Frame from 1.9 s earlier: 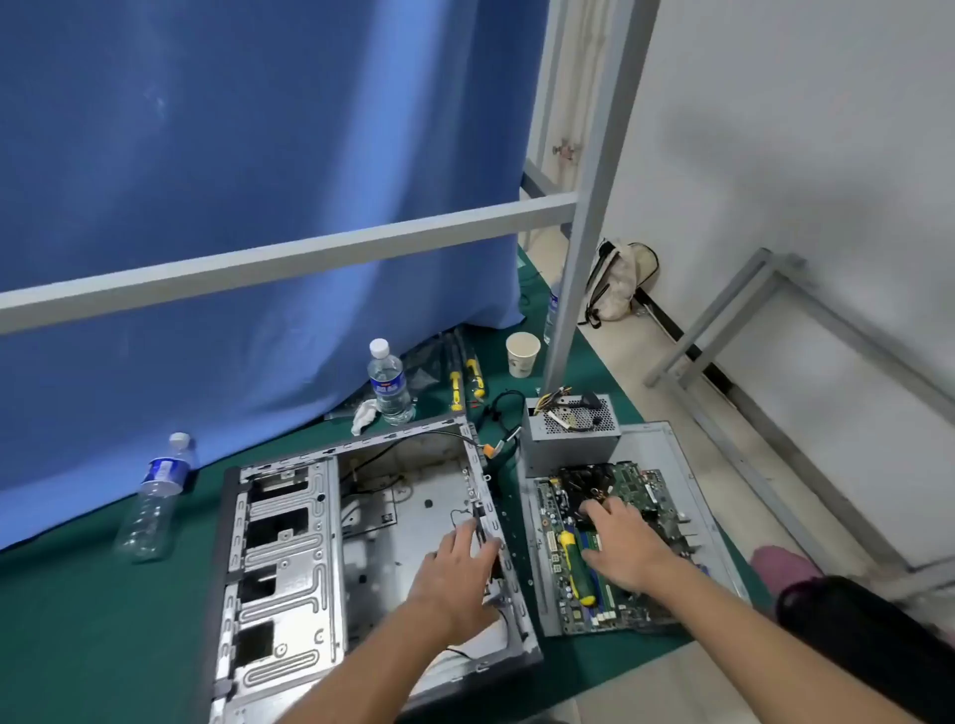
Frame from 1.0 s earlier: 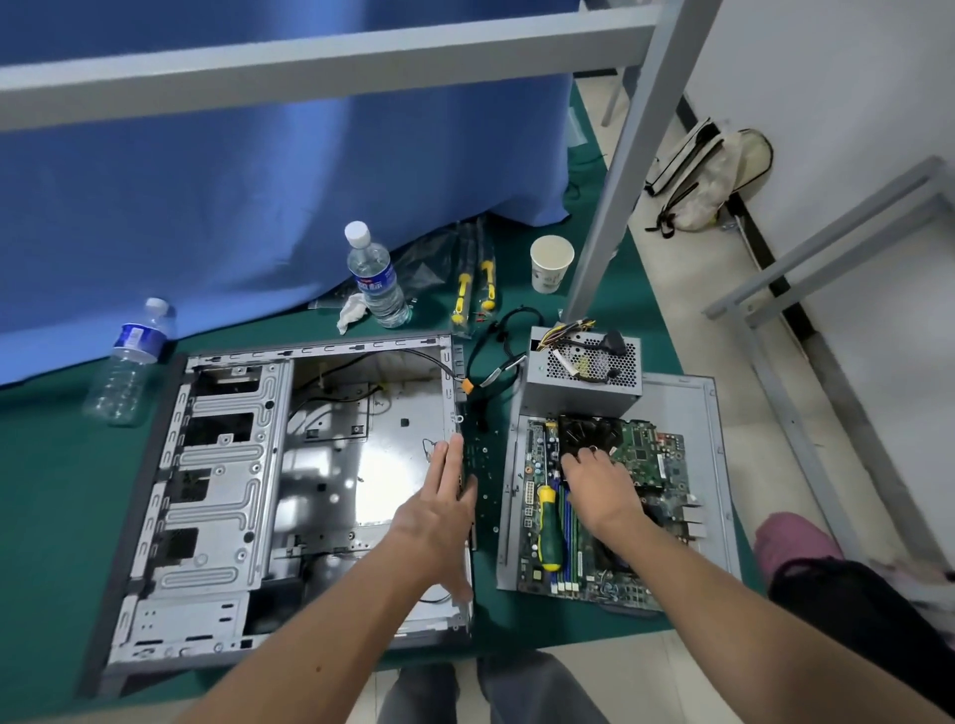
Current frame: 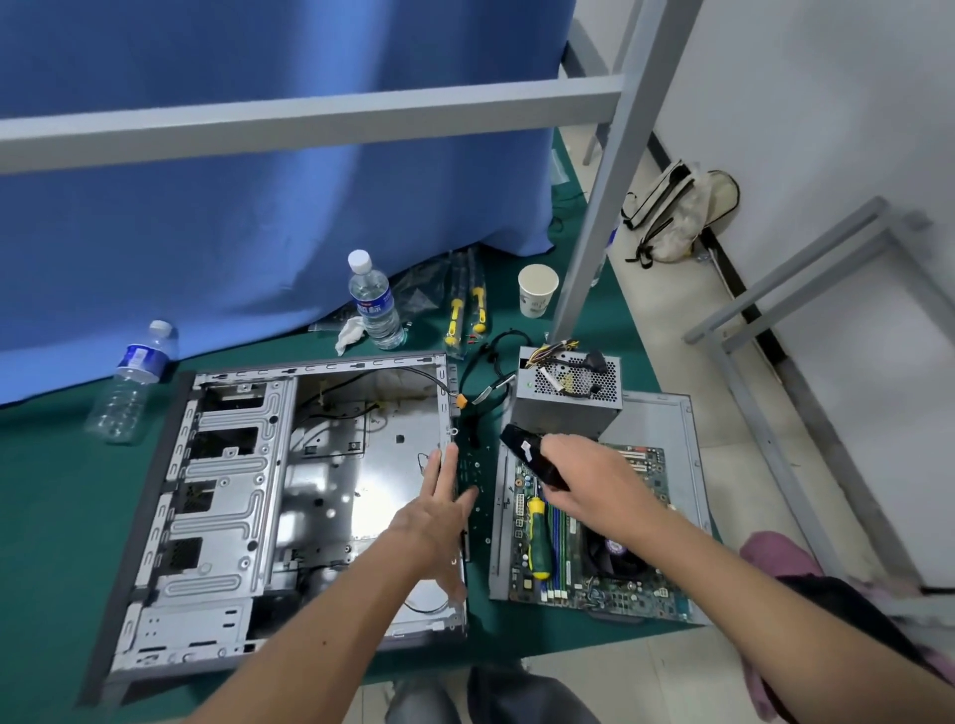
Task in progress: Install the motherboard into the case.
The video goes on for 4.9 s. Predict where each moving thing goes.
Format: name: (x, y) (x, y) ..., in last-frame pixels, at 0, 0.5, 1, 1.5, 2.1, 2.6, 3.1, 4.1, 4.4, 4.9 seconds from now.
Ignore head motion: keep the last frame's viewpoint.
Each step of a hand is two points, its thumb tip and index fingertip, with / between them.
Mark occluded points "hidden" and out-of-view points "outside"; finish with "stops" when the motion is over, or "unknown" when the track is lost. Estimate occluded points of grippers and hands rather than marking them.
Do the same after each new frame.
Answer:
black hard drive with green circuit board: (549, 460) (419, 496) (321, 534) (274, 529) (250, 536) (274, 537) (333, 530) (353, 421) (353, 418) (331, 417)
left hand: (466, 589)/(476, 471) (404, 461)/(450, 482) (284, 530)/(317, 521) (219, 544)/(272, 464) (191, 601)/(257, 446) (228, 548)/(279, 516) (289, 592)/(309, 454) (222, 430)/(210, 399) (225, 434)/(214, 406) (228, 439)/(216, 409)
right hand: (548, 488)/(555, 472) (442, 520)/(429, 520) (339, 509)/(396, 433) (297, 519)/(328, 505) (288, 505)/(336, 473) (315, 514)/(340, 502) (388, 534)/(409, 459) (385, 441)/(384, 434) (386, 437)/(411, 405) (369, 429)/(380, 376)

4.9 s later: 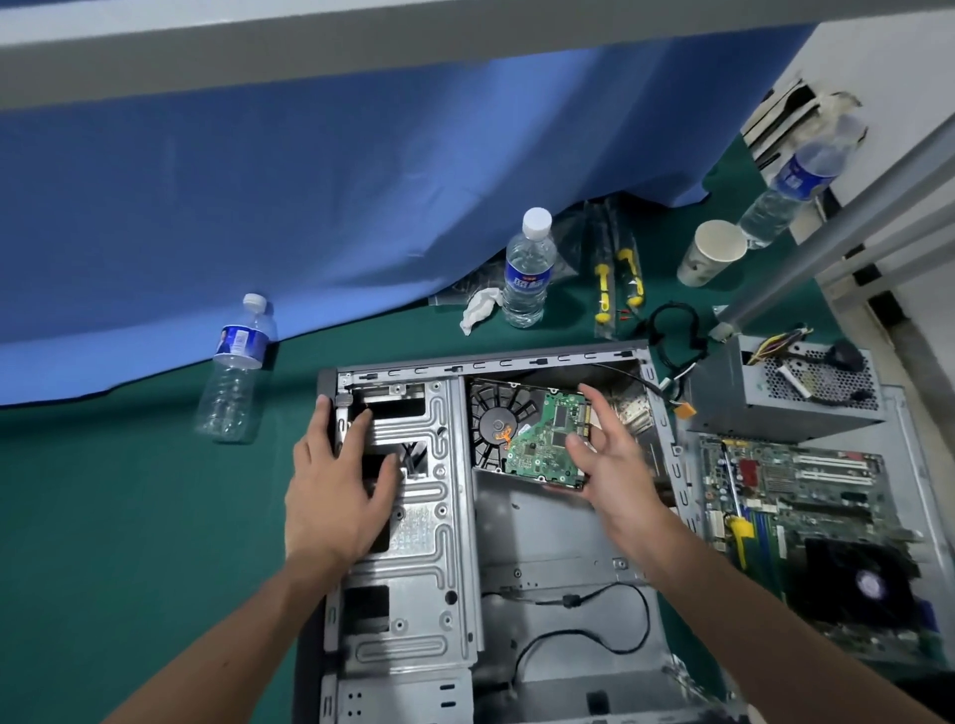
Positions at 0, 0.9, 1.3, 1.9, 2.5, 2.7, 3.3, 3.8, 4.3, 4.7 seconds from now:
black hard drive with green circuit board: (528, 434) (495, 427) (478, 427) (411, 444) (409, 447) stops
green and yellow screwdriver: (742, 531) (742, 531) (742, 531) (742, 531) (742, 531) (742, 531) (742, 531) (742, 531) (727, 522) (716, 515)
left hand: (390, 457)/(365, 416) (385, 458)/(365, 414) (380, 458)/(362, 414) (360, 472)/(357, 416) (356, 473)/(355, 415) (356, 474)/(355, 416) (357, 473)/(355, 415) (363, 466)/(357, 417) (474, 542)/(444, 485) (509, 578)/(464, 507)
right hand: (566, 446)/(579, 379) (529, 433)/(536, 374) (512, 427)/(518, 372) (468, 422)/(471, 385) (470, 430)/(467, 395) (468, 432)/(465, 397) (470, 432)/(465, 398) (562, 444)/(559, 399) (729, 499)/(728, 463) (736, 570)/(761, 554)

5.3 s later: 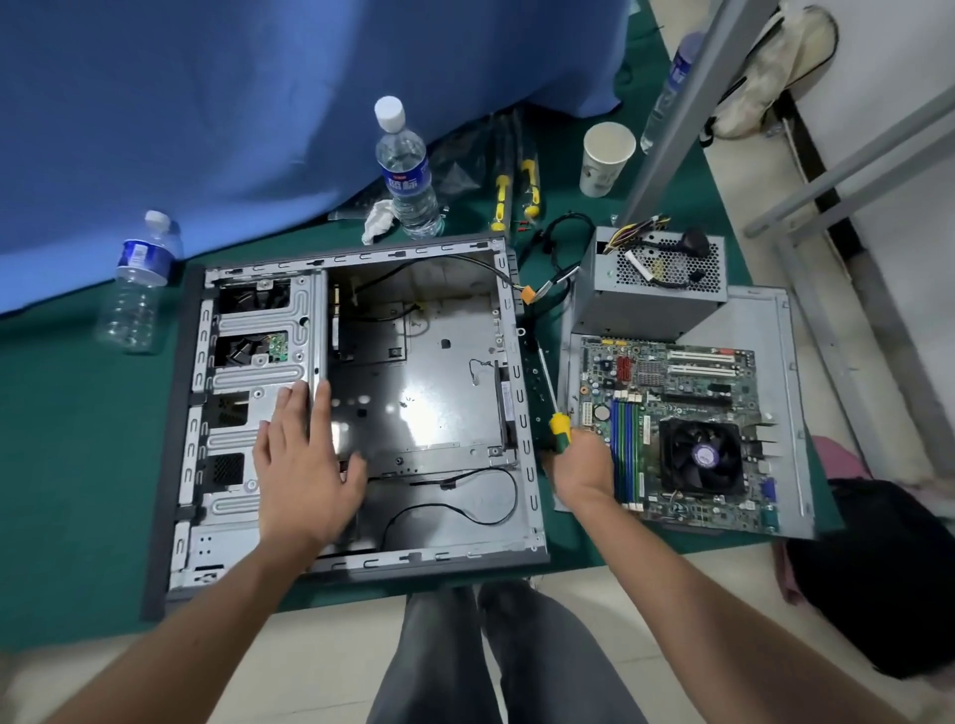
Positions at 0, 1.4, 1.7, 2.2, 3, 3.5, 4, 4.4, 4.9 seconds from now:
green and yellow screwdriver: (560, 425) (390, 386) (340, 393) (398, 409) (366, 420) (259, 360) (195, 295) (193, 293) (189, 288)
small dark screw: hidden (359, 423) (307, 419) (263, 374) (254, 418) (227, 398) (256, 351) stops
left hand: (353, 451)/(318, 386) (355, 436)/(358, 414) (308, 428)/(308, 423) (260, 388)/(249, 368) (255, 421)/(258, 412) (263, 402)/(266, 396) (297, 352)/(299, 353) stops
right hand: (568, 455)/(559, 448) (362, 410)/(372, 427) (305, 410)/(315, 438) (383, 416)/(421, 421) (389, 433)/(384, 405) (304, 337)/(308, 321) (186, 266)/(189, 224) (186, 279)/(179, 234) (196, 274)/(163, 237)

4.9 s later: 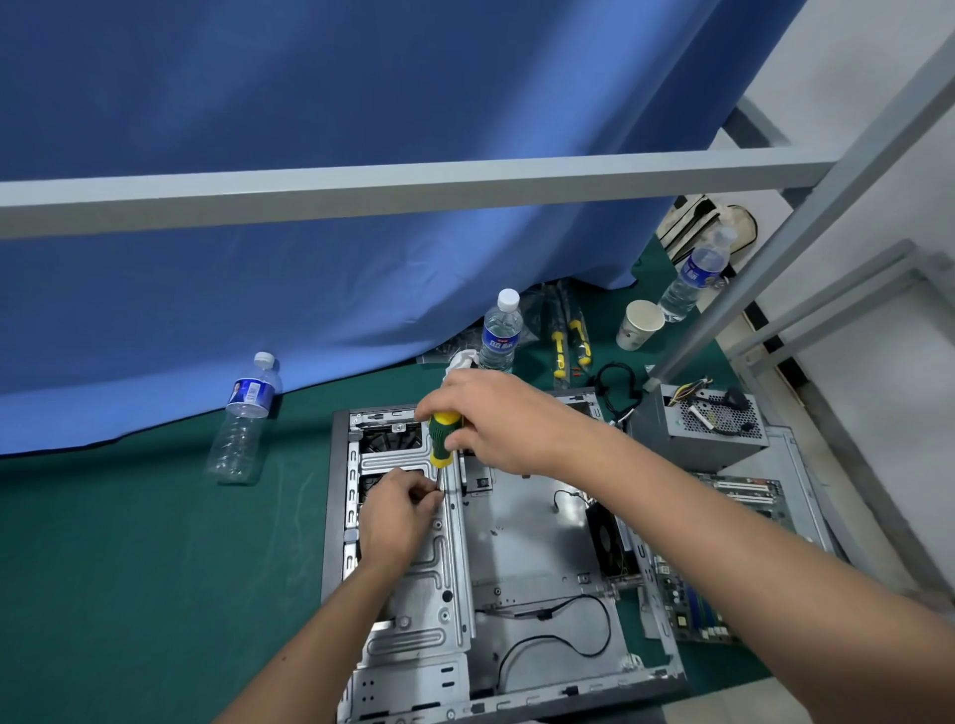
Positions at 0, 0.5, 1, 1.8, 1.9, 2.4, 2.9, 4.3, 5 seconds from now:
left hand: (439, 491)/(436, 492) (426, 503)/(422, 493) (436, 492)/(431, 487) (380, 471)/(395, 441) stops
right hand: (444, 440)/(412, 411) (449, 438)/(409, 418) (451, 438)/(415, 412) (408, 425)/(433, 409) (412, 427)/(433, 411) (441, 433)/(418, 416) (438, 425)/(419, 414) (430, 429)/(421, 424) (437, 449)/(423, 424)

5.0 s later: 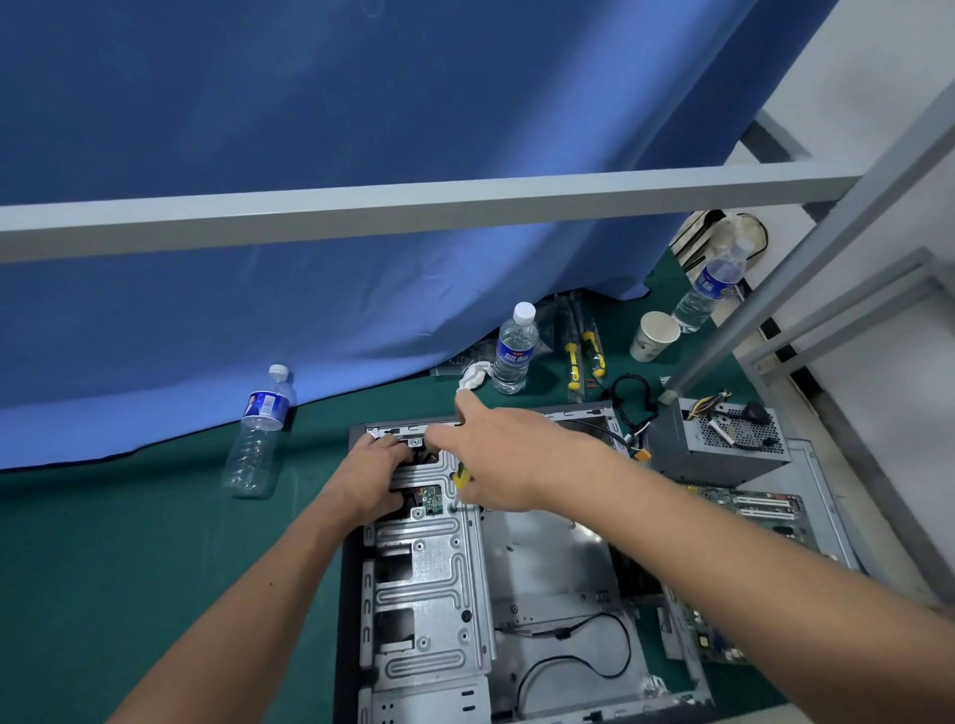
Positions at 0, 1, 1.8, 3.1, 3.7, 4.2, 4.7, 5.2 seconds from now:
green and yellow screwdriver: (461, 478) (457, 485) hidden (530, 453) (644, 472) (626, 439) (616, 450) (716, 547)
left hand: (402, 489)/(415, 455) (401, 490)/(414, 457) (403, 490)/(414, 455) (416, 511)/(409, 470) (474, 531)/(433, 485) (469, 535)/(436, 498) (469, 534)/(436, 498) (493, 532)/(450, 497)
right hand: (459, 469)/(445, 442) (466, 465)/(443, 449) (429, 463)/(449, 437) (558, 432)/(564, 440) (628, 509)/(626, 502) (619, 452)/(629, 469) (603, 458)/(617, 474) (691, 555)/(707, 558)

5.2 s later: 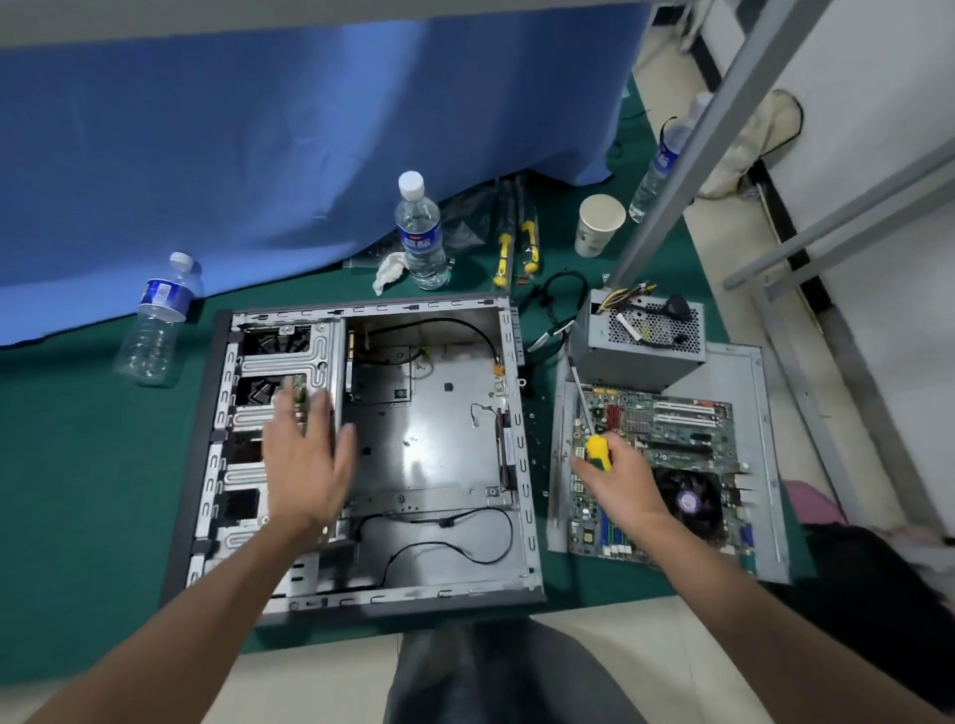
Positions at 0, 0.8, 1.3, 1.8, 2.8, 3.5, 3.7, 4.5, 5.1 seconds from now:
green and yellow screwdriver: (597, 448) (558, 491) (577, 435) (430, 418) (394, 435) (387, 425) (404, 416) (394, 426) (342, 426)
small dark screw: hidden hidden (541, 437) (388, 423) (254, 396) (271, 412) (283, 400) (272, 413) (246, 426)
left hand: (347, 421)/(314, 387) (362, 442)/(326, 394) (367, 442)/(328, 396) (381, 442)/(391, 418) (254, 410)/(252, 390) (284, 423)/(277, 420) (271, 415)/(259, 410) (271, 422)/(259, 417) (264, 429)/(258, 423)
right hand: (570, 454)/(586, 458) (557, 494)/(554, 503) (543, 432)/(547, 441) (387, 405)/(387, 440) (357, 433)/(411, 447) (382, 430)/(401, 427) (397, 419)/(415, 416) (393, 427)/(405, 427) (357, 442)/(342, 405)

